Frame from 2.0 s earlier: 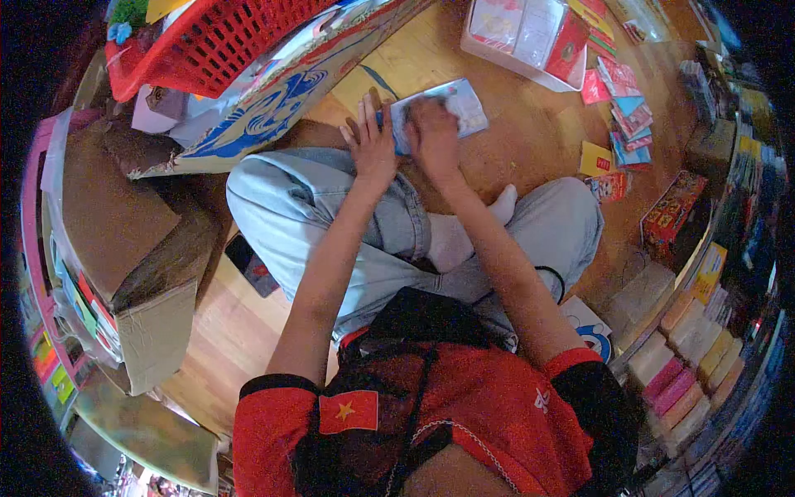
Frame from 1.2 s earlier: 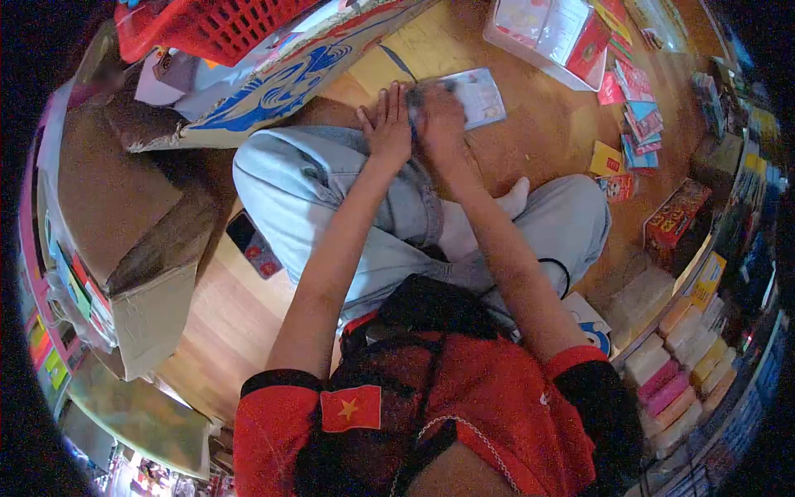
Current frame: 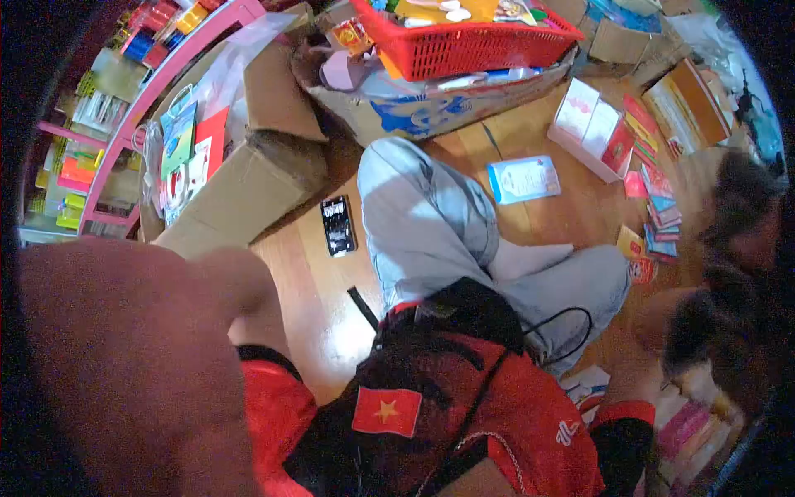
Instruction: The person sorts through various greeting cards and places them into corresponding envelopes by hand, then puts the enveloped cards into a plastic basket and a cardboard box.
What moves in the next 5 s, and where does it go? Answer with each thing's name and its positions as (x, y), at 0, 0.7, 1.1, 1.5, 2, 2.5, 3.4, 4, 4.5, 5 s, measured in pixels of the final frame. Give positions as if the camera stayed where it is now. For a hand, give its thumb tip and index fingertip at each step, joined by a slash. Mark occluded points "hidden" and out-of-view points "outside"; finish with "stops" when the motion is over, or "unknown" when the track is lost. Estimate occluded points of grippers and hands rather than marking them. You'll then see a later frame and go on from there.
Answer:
dark gray cloth: (733, 255) (777, 254) (761, 227) (745, 210) (633, 179) (544, 165) (508, 165) (543, 161) (529, 160) (538, 157)

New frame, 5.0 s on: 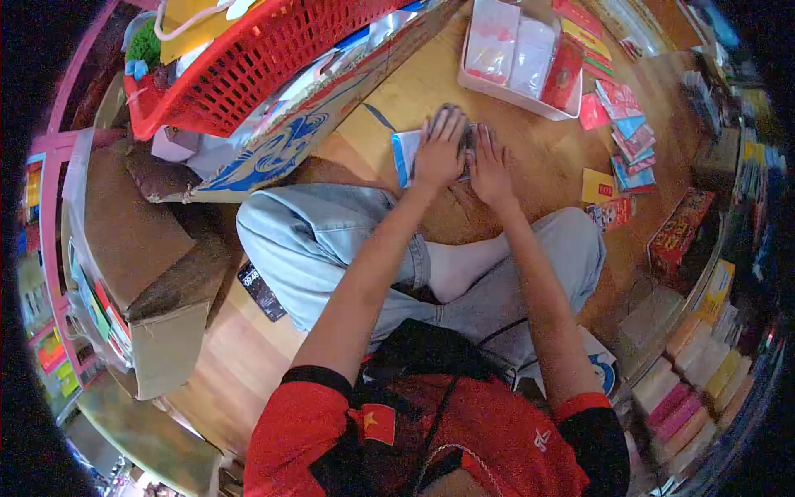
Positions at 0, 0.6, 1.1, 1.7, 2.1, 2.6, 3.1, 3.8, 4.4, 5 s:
white and blue card packet: (425, 155) (433, 154) (439, 153) (443, 153) (439, 153) (440, 153) (442, 152) (447, 155) (444, 131) (481, 160)
dark gray cloth: (452, 127) (421, 113) (414, 125) (411, 148) (395, 146) (391, 143) (398, 153) (381, 167) (380, 160) (451, 141)
left hand: (465, 151)/(463, 116) (431, 135)/(437, 104) (431, 145)/(435, 116) (421, 172)/(441, 149) (403, 165)/(423, 139) (404, 163)/(419, 139) (410, 172)/(421, 137) (379, 179)/(382, 161) (380, 177)/(371, 153) (463, 161)/(449, 139)

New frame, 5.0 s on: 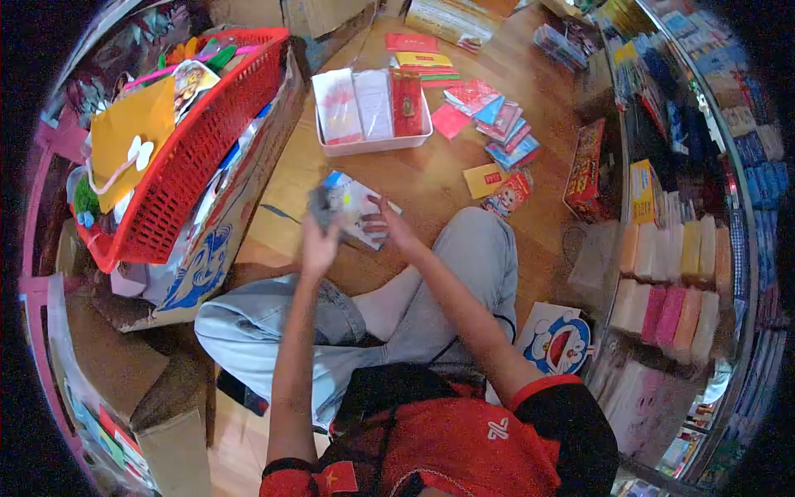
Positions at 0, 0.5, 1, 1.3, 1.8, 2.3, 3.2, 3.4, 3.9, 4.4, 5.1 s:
white and blue card packet: (360, 210) (355, 210) (348, 207) (347, 199) hidden hidden (351, 199) (351, 197) (358, 205) (356, 202) (354, 208)
dark gray cloth: (325, 206) (410, 209) (377, 186) (359, 203) (349, 218) (348, 204) (355, 206) (364, 183) (368, 192) (359, 213) (350, 179)
left hand: (339, 217)/(325, 206) (340, 209)/(350, 184) (341, 252)/(322, 220) (340, 240)/(310, 213) unknown
right hand: (376, 206)/(368, 210) (435, 190)/(426, 197) (375, 183)/(385, 175) (350, 221)/(344, 198) (348, 231)/(331, 219) (352, 228)/(328, 215) (359, 227)/(340, 223) (358, 209)/(343, 184) (369, 214)/(353, 190) (354, 224)/(341, 203) (345, 193)/(333, 174)

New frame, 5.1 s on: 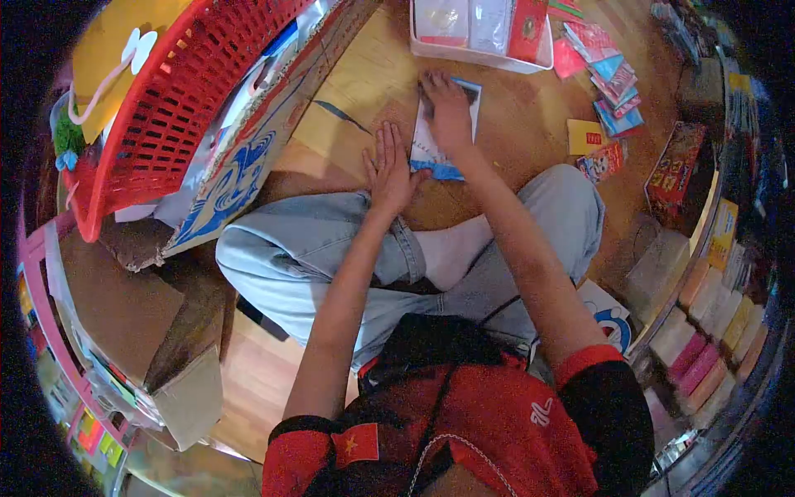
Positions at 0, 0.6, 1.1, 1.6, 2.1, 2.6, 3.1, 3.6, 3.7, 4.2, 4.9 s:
white and blue card packet: (443, 129) hidden hidden (446, 125) (460, 102) outside (526, 20) stops
dark gray cloth: (445, 92) (458, 118) (456, 128) (525, 158) (508, 165) (524, 159) (523, 158) (543, 147) (594, 157) (587, 171) (612, 187)
red cartoon envelope packet: (601, 162) (601, 162) (601, 162) (601, 162) (601, 162) (601, 162) (601, 162) (601, 162) (601, 162) (609, 162) (581, 136)
right hand: (434, 107)/(423, 79) (442, 132)/(434, 103) (437, 145)/(431, 114) (513, 158)/(533, 135) (511, 137)/(516, 125) (511, 140)/(511, 131) (508, 142)/(511, 133) (551, 147)/(553, 139) (617, 156)/(614, 155) (590, 159)/(600, 167) (603, 172)/(607, 152)

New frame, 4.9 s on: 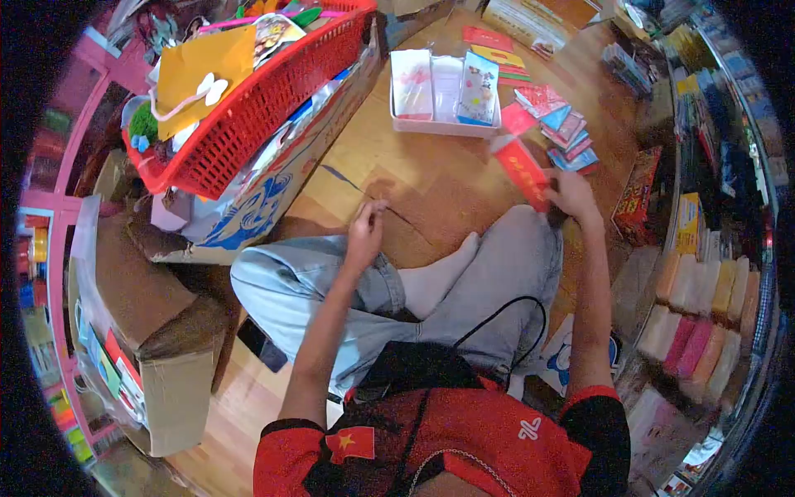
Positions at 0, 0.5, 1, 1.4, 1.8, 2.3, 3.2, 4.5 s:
dark gray cloth: (555, 205) (430, 184) (373, 203) (377, 212) (375, 211) (382, 212) (377, 217) (425, 195)
red cartoon envelope packet: (524, 173) (394, 207) (400, 205) (399, 205) (403, 204) (397, 206) (401, 205) (391, 201)
left hand: (382, 214)/(384, 205) (368, 224)/(350, 204) (361, 215)/(355, 183) (372, 228)/(356, 185) (365, 217)/(355, 184) (373, 233)/(354, 186) (368, 229)/(355, 186) (369, 228)/(344, 205)
right hand: (543, 193)/(546, 178) (417, 167)/(420, 157) (373, 221)/(371, 202) (382, 223)/(378, 201) (379, 216)/(381, 193) (385, 223)/(376, 203) (380, 234)/(366, 215) (420, 208)/(423, 183)

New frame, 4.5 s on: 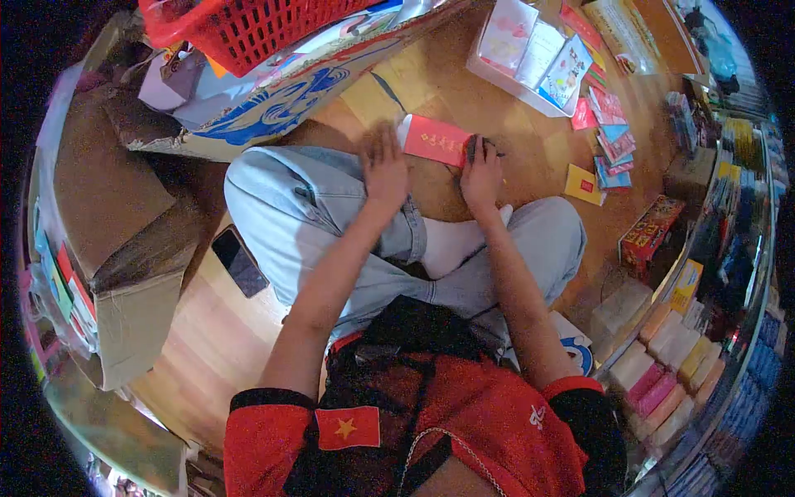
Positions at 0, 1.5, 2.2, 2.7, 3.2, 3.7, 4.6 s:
dark gray cloth: (479, 150) (525, 169) (463, 140) (410, 107) (409, 103) (415, 99) (392, 103)
red cartoon envelope packet: (439, 140) (446, 147) (449, 138) (452, 132) stops
left hand: (407, 163)/(389, 128) (427, 144)/(440, 106) (449, 133)/(452, 111) (417, 118)/(419, 93) (410, 117)/(412, 92) (421, 110)/(419, 85) (400, 109)/(398, 84)
right hand: (468, 161)/(482, 137) (534, 162)/(534, 159) (476, 144)/(491, 120) (480, 157)/(491, 132) (479, 157)/(492, 133) unknown

